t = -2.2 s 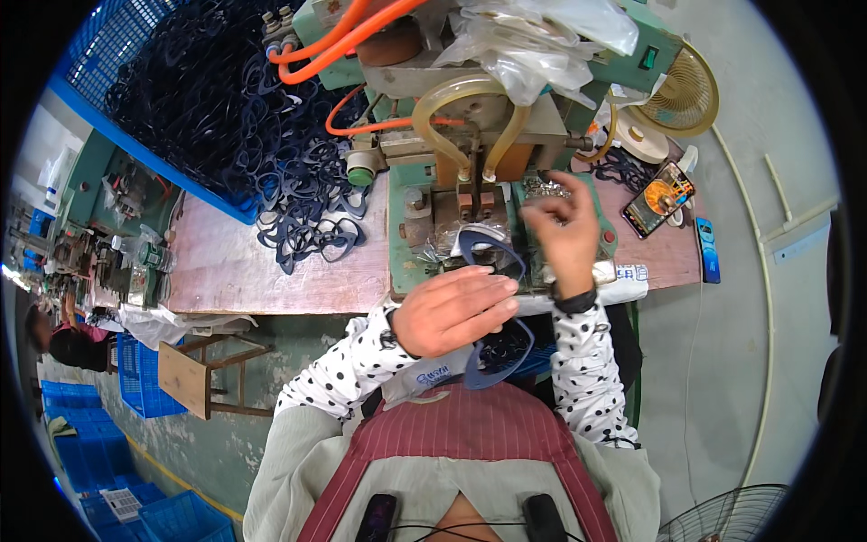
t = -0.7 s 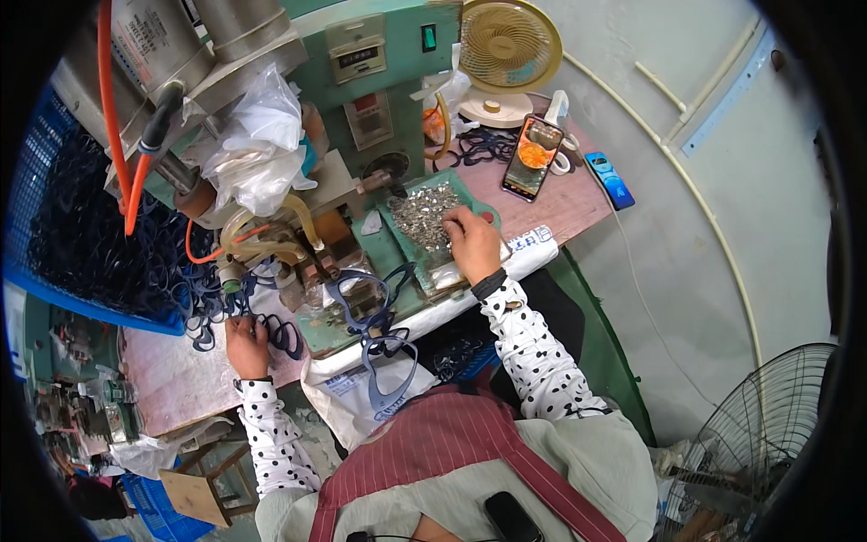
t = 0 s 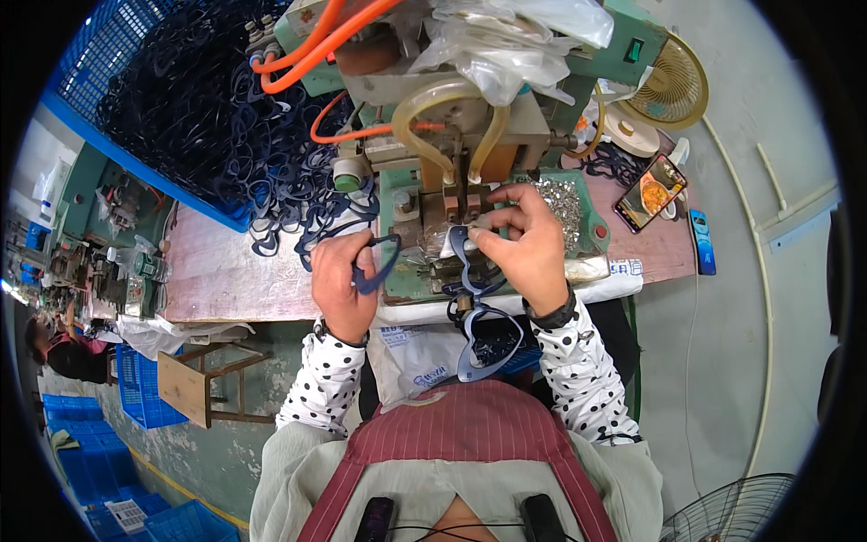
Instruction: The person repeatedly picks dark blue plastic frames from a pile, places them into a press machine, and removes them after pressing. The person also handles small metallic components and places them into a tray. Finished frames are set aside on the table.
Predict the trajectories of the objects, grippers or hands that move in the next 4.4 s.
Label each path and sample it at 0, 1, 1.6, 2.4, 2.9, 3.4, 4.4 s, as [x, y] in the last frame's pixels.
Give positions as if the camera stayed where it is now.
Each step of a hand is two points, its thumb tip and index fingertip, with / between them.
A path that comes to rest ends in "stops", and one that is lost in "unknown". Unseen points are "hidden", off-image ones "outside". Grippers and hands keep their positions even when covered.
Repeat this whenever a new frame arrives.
dark blue heart-shaped glasses frame: [375, 263] [494, 301] [480, 303] [480, 303] hidden hidden hidden
dark blue heart-shaped glasses frame: hidden hidden hidden [331, 254] [433, 306] [456, 311] [483, 305]
left hand: [365, 250]/[365, 234] [489, 318]/[503, 293] [323, 202]/[300, 208] [324, 229]/[331, 231] [427, 302]/[447, 292] [452, 312]/[470, 292] [375, 264]/[374, 254]
right hand: [475, 234]/[491, 203] [561, 225]/[567, 223] [566, 225]/[569, 220] [493, 232]/[492, 211] [464, 229]/[488, 191] [468, 226]/[495, 188] [563, 223]/[566, 220]

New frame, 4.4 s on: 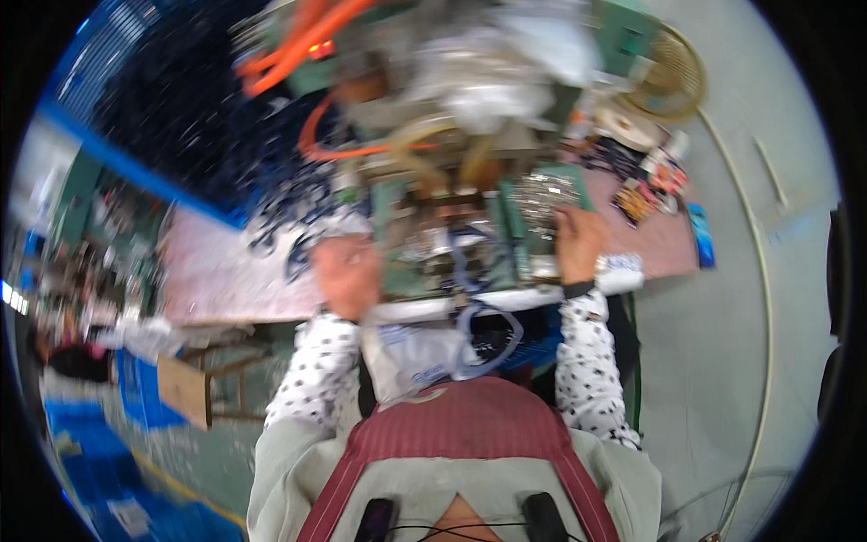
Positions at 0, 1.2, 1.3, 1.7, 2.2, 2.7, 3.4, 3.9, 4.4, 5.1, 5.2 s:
dark blue heart-shaped glasses frame: hidden [334, 248] [352, 257] [458, 307] [474, 297] [476, 300] [476, 300] [476, 300] hidden hidden hidden
dark blue heart-shaped glasses frame: hidden hidden hidden hidden hidden hidden [273, 232] [327, 219] [469, 300] [479, 302] [479, 302]
left hand: [370, 261]/[368, 251] [319, 236]/[327, 231] [337, 246]/[349, 238] [448, 285]/[466, 278] [470, 272]/[490, 273] [402, 287]/[406, 277] [272, 239]/[268, 231] [328, 227]/[333, 223] [466, 315]/[489, 292] [465, 313]/[490, 297] [401, 295]/[413, 287]
right hand: [559, 216]/[561, 212] [472, 237]/[488, 201] [469, 232]/[487, 199] [487, 207]/[507, 164] [551, 222]/[562, 204] [562, 215]/[563, 211] [540, 204]/[541, 199] [473, 231]/[488, 201] [503, 206]/[522, 170] [559, 217]/[563, 215] [557, 218]/[559, 213]

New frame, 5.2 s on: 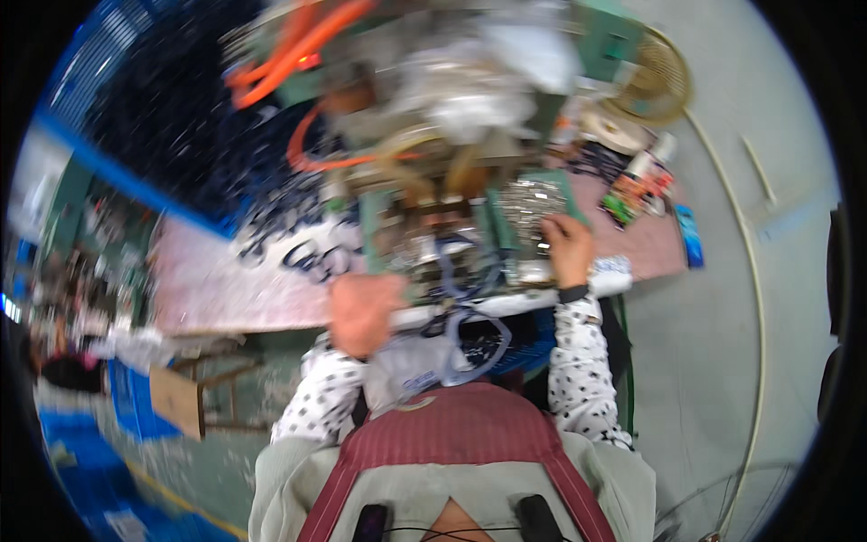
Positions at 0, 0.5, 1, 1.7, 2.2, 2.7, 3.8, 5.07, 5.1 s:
dark blue heart-shaped glasses frame: hidden [278, 233] [420, 294] [458, 332] [460, 306] [468, 308] [468, 308] hidden hidden
dark blue heart-shaped glasses frame: [322, 263] [322, 263] [322, 263] [322, 263] [322, 263] [333, 288] [437, 291] [460, 309] [460, 309]
left hand: [390, 304]/[402, 295] [289, 254]/[292, 247] [420, 293]/[444, 273] [466, 335]/[493, 322] [460, 316]/[492, 300] [323, 299]/[339, 282] [461, 310]/[475, 290] [383, 262]/[390, 243] [358, 242]/[362, 222]
right hand: [545, 224]/[547, 219] [540, 226]/[542, 219] [505, 220]/[507, 214] [460, 227]/[479, 192] [534, 229]/[542, 223] [534, 223]/[535, 218] [461, 239]/[475, 208] [551, 221]/[554, 219] [553, 221]/[556, 219]

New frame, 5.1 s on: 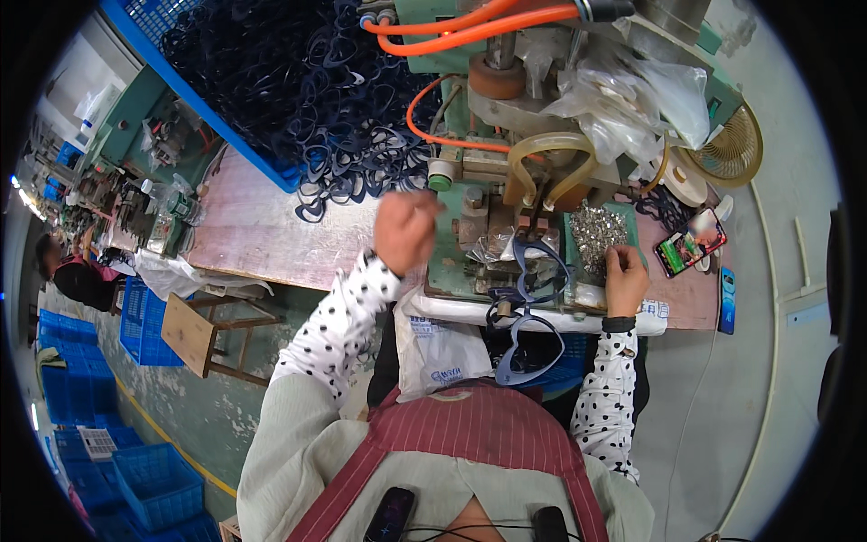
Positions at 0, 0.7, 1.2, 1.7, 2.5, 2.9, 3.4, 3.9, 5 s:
dark blue heart-shaped glasses frame: hidden [385, 240] [511, 300] [532, 323] [533, 312] [533, 312] [533, 312] [533, 312] hidden
dark blue heart-shaped glasses frame: hidden hidden hidden hidden hidden [371, 216] [412, 232] [515, 284] [509, 336]
left hand: [431, 225]/[441, 206] [386, 242]/[396, 231] [526, 315]/[552, 304] [523, 329]/[556, 321] [470, 281]/[480, 266] [369, 230]/[382, 219] [405, 230]/[412, 216] [520, 315]/[542, 301] [514, 339]/[538, 317]
right hand: [612, 252]/[615, 251] [611, 251]/[612, 245] [540, 249]/[551, 225] [555, 230]/[579, 202] [614, 246]/[619, 247] [620, 246]/[624, 251] [619, 245]/[622, 239] [595, 256]/[601, 253] [556, 244]/[559, 230]

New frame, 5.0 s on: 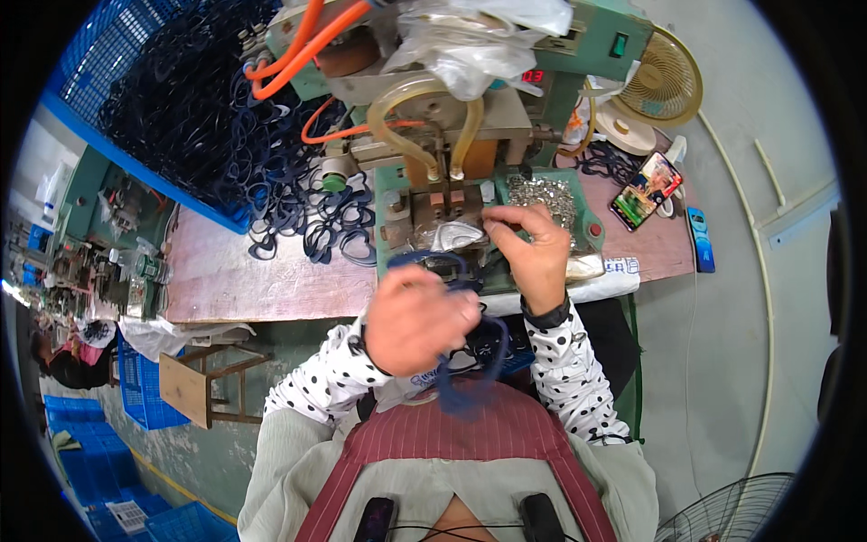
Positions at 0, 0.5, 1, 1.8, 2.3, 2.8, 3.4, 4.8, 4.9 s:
dark blue heart-shaped glasses frame: [454, 329] [318, 174] [479, 298] [481, 299] [481, 299] [481, 299] hidden hidden hidden
dark blue heart-shaped glasses frame: hidden hidden hidden [309, 204] [319, 244] [445, 295] [473, 307] stops
left hand: [460, 331]/[474, 306] [336, 190]/[347, 172] [478, 311]/[500, 290] [327, 210]/[323, 197] [315, 223]/[312, 225] [472, 304]/[488, 285] [466, 318]/[497, 310] [341, 253]/[352, 246] [336, 248]/[348, 239]
right hand: [489, 227]/[489, 213] [454, 225]/[480, 191] [569, 216]/[579, 202] [556, 200]/[561, 196] [565, 200]/[565, 193] [484, 236]/[478, 217] [488, 211]/[509, 174] [563, 219]/[566, 214] [561, 217]/[566, 212]

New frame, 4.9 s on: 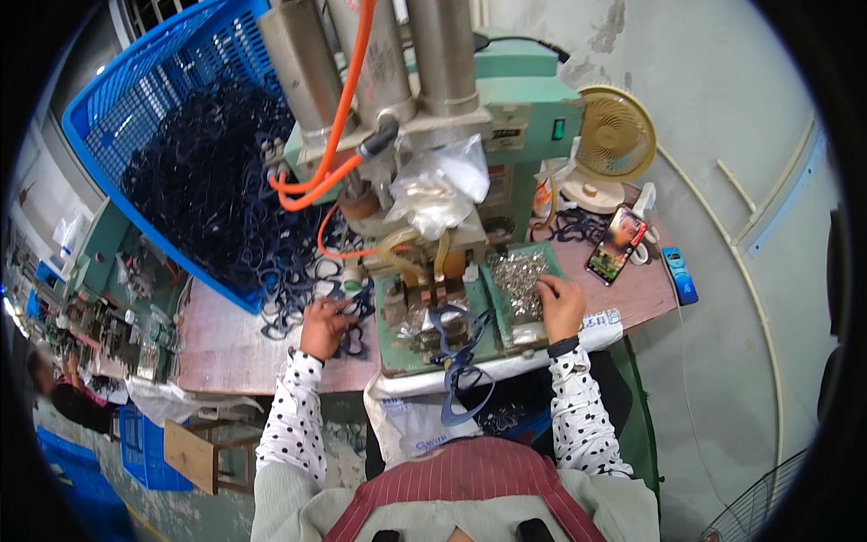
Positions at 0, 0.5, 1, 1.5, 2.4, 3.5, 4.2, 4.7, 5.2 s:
dark blue heart-shaped glasses frame: [345, 318] [437, 345] [474, 381] [483, 362] [438, 371] hidden hidden hidden hidden
dark blue heart-shaped glasses frame: hidden [337, 339] [337, 339] [337, 339] [338, 317] [458, 385] [468, 360] stops
dark blue heart-shaped glasses frame: hidden hidden hidden hidden hidden [340, 324] [340, 324] [340, 321] [367, 330]
left hand: [343, 329]/[354, 321] [443, 361]/[457, 345] [458, 385]/[486, 368] [468, 377]/[489, 355] [336, 311]/[333, 307] [459, 386]/[476, 372] [471, 371]/[487, 357] [340, 337]/[342, 333] [363, 333]/[368, 323]
right hand: [541, 285]/[545, 280] [467, 308]/[465, 296] [457, 296]/[474, 265] [534, 300]/[539, 289] [540, 285]/[543, 283] [444, 299]/[461, 274] [537, 290]/[539, 285] [540, 282]/[543, 279] [510, 280]/[509, 272]

